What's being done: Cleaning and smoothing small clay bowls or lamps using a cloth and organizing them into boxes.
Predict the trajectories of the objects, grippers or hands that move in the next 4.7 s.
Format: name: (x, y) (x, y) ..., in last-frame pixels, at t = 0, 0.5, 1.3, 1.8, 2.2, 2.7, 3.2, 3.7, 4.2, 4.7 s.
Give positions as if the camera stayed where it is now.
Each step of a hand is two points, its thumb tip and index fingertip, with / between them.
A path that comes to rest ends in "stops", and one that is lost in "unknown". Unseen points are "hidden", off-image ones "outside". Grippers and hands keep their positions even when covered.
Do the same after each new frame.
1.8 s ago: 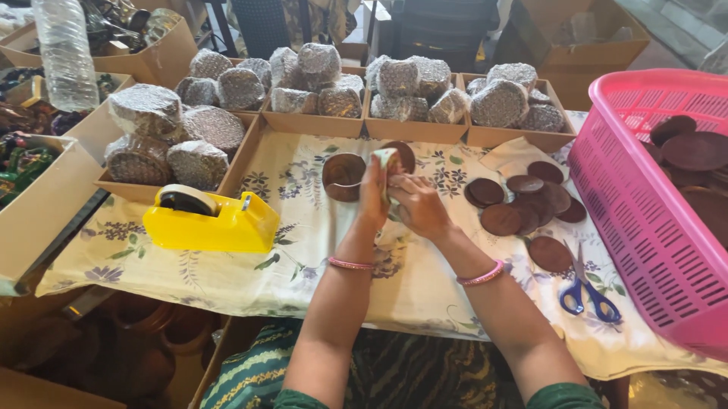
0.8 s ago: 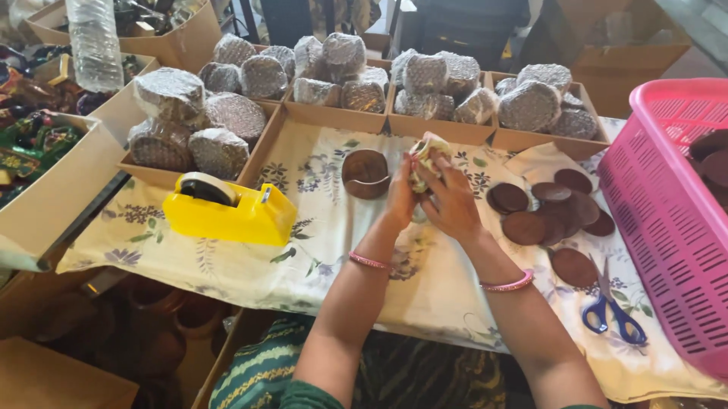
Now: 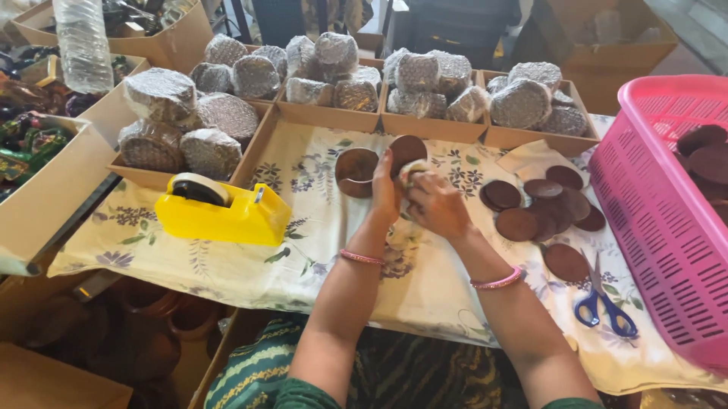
pale patterned wiping cloth: (414, 174) (452, 163) (424, 153) (447, 161) (432, 157) (422, 156) (418, 162) (410, 167) (432, 150) (439, 163)
round dark brown disc: (406, 156) (424, 167) (426, 151) (421, 172) (407, 172) (400, 154) (415, 157) (413, 148) (419, 171) (424, 168)
left hand: (392, 151)/(409, 154) (407, 159)/(418, 154) (397, 150)/(424, 145) (405, 153)/(432, 153) (395, 155)/(419, 152) (393, 157)/(408, 149) (398, 149)/(413, 149) (393, 146)/(413, 145) (409, 155)/(433, 159) (433, 167)/(440, 155)
right hand: (416, 202)/(414, 189) (438, 171)/(449, 163) (416, 189)/(408, 168) (439, 173)/(454, 150) (416, 191)/(415, 164) (427, 191)/(411, 175) (417, 195)/(405, 172) (413, 200)/(402, 179) (422, 185)/(423, 164) (433, 176)/(448, 143)

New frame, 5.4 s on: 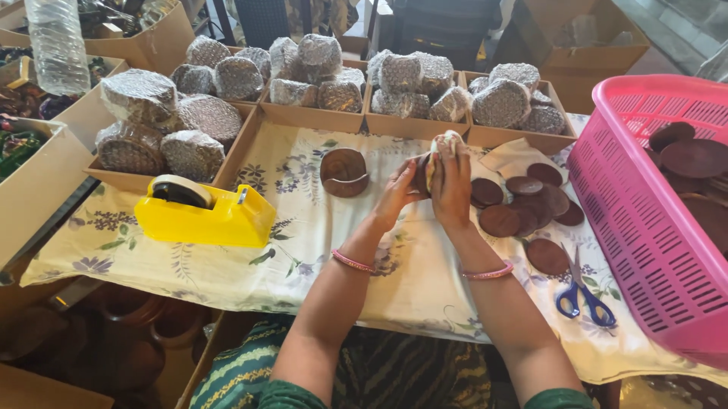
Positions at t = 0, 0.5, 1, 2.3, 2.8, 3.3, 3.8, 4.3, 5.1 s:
pale patterned wiping cloth: (442, 152) (405, 180) (448, 144) (465, 149) (550, 146) (556, 175) (526, 173) (513, 157) (452, 200)
round dark brown disc: (422, 175) (397, 153) (416, 171) (350, 168) (350, 168) (350, 168) (350, 168) (350, 168) (345, 162)
round dark brown disc: (500, 220) (500, 220) (500, 220) (500, 220) (500, 220) (500, 220) (491, 224) (462, 211) hidden
left hand: (410, 164)/(422, 159) (369, 151)/(391, 149) (401, 166)/(415, 162) (413, 162)/(421, 157) (378, 165)/(365, 149) (385, 168)/(371, 152) (488, 243)/(504, 208) (463, 211)/(451, 186) (370, 173)/(354, 164)
right hand: (429, 164)/(434, 141) (405, 196)/(403, 193) (408, 181)/(425, 144) (449, 161)/(452, 147) (512, 158)/(522, 135) (539, 175)/(539, 162) (523, 172)/(522, 167) (496, 164)/(499, 155) (431, 221)/(452, 184)

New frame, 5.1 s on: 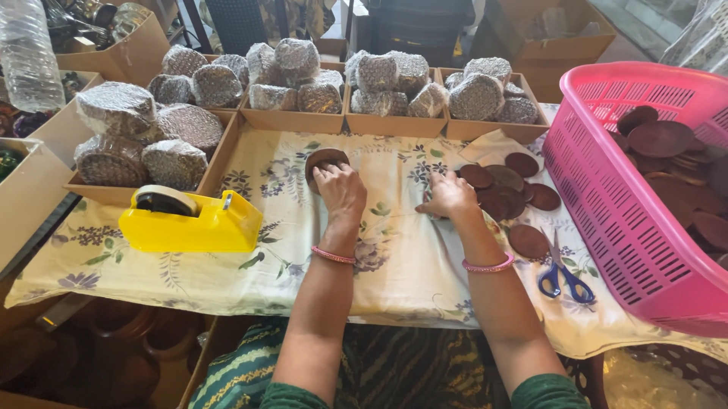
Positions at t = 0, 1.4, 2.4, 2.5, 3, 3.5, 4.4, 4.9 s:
pale patterned wiping cloth: (436, 193) (425, 153) (411, 163) (406, 156) (399, 147) (406, 168) (396, 167) (388, 157)
round dark brown disc: hidden (412, 181) (396, 174) (392, 177) (384, 174) (383, 170) (384, 176) (383, 170)
left hand: (353, 171)/(337, 164) (409, 164)/(413, 159) (394, 159)/(396, 149) (378, 155)/(393, 149) (374, 159)/(396, 152) (368, 156)/(389, 148) (374, 155)/(393, 153) (384, 158)/(399, 151)
right hand: (416, 215)/(435, 177) (421, 178)/(421, 159) (407, 177)/(412, 167) (402, 181)/(403, 165) (388, 190)/(391, 162) (403, 187)/(401, 173) (389, 190)/(390, 173) (389, 186)/(395, 155)

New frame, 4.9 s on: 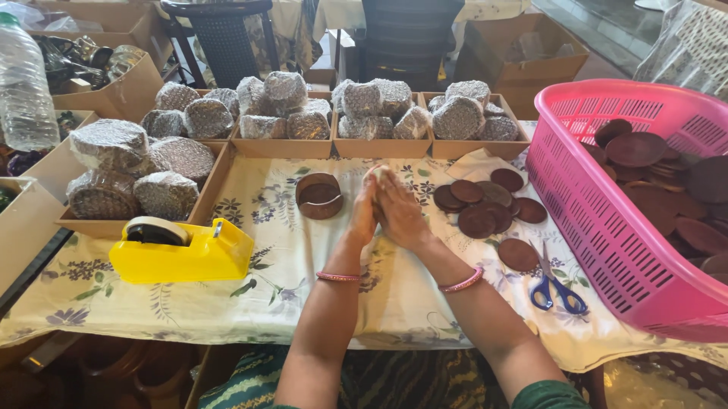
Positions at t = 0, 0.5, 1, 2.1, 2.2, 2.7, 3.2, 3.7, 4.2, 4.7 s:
pale patterned wiping cloth: (375, 176) (390, 175) (412, 176) (401, 194) (401, 196) (394, 190) (397, 188) (415, 170) (395, 175) (387, 186)
round dark brown disc: (373, 189) (373, 183) (381, 185) (321, 197) stops
round dark brown disc: (477, 222) (477, 222) (477, 222) (494, 220) (495, 215) (385, 176) (392, 179) (399, 189) (386, 190) (371, 188)
left hand: (372, 177)/(386, 171) (358, 176)/(371, 170) (385, 186)/(381, 174) (494, 242)/(499, 218) (485, 228)/(491, 211) (372, 179)/(364, 164) (383, 179)/(391, 174) (372, 173)/(401, 169) (363, 176)/(386, 174) (360, 180)/(375, 172)
right hand: (378, 204)/(382, 175) (395, 201)/(387, 185) (407, 191)/(415, 176) (401, 213)/(406, 195) (400, 212)/(408, 189) (404, 200)/(404, 188) (405, 194)/(400, 178) (408, 177)/(419, 159) (392, 191)/(394, 172) (380, 213)/(375, 195)

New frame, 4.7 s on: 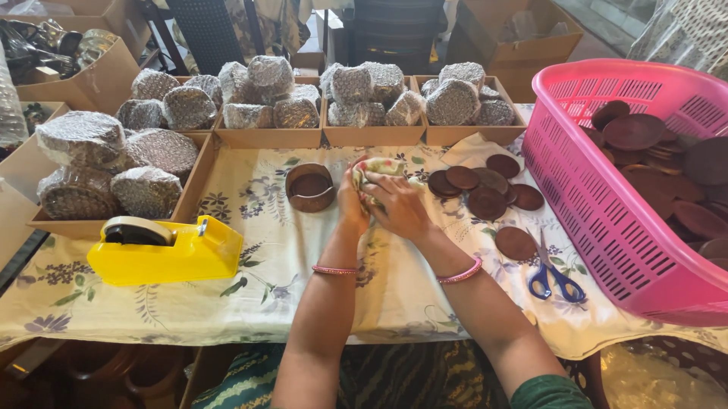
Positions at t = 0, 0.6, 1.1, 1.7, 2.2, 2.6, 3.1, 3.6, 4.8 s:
pale patterned wiping cloth: (377, 174) (381, 178) (385, 181) (371, 188) (380, 181) (391, 179) (388, 184) (392, 175) (384, 177)
round dark brown disc: (361, 176) (372, 179) (366, 178) (366, 175) (369, 182) (374, 178) (376, 176) (381, 187) (378, 186)
left hand: (349, 168)/(365, 159) (361, 171)/(374, 158) (347, 166)/(362, 155) (345, 164)/(362, 153) (359, 164)/(379, 158) (358, 167)/(371, 163) (361, 165)/(378, 159) (375, 169)/(390, 174) (380, 184)/(379, 176)
right hand: (370, 202)/(364, 183) (380, 193)/(380, 174) (382, 191)/(382, 181) (375, 205)/(371, 192) (377, 197)/(375, 180) (387, 191)/(390, 177) (385, 195)/(387, 181) (390, 181)/(393, 169) (392, 185)/(383, 168)

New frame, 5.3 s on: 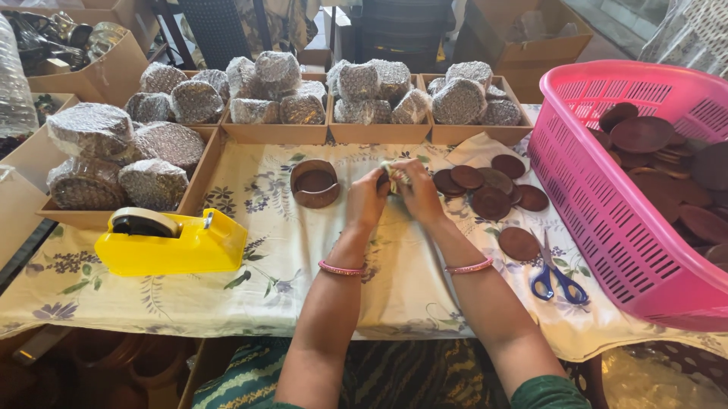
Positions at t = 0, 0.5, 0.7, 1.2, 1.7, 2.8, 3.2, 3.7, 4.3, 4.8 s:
round dark brown disc: (383, 181) (381, 180) (382, 178) (380, 180) (379, 183) (375, 180) (375, 181) (375, 180) (378, 173) (324, 173)
left hand: (389, 181)/(384, 174) (386, 183)/(383, 169) (390, 182)/(383, 171) (389, 184)/(381, 174) (387, 184)/(381, 174) (381, 183)/(376, 171) (381, 183)/(376, 172) (382, 184)/(377, 172) (382, 180)/(373, 172) (318, 167)/(304, 155)

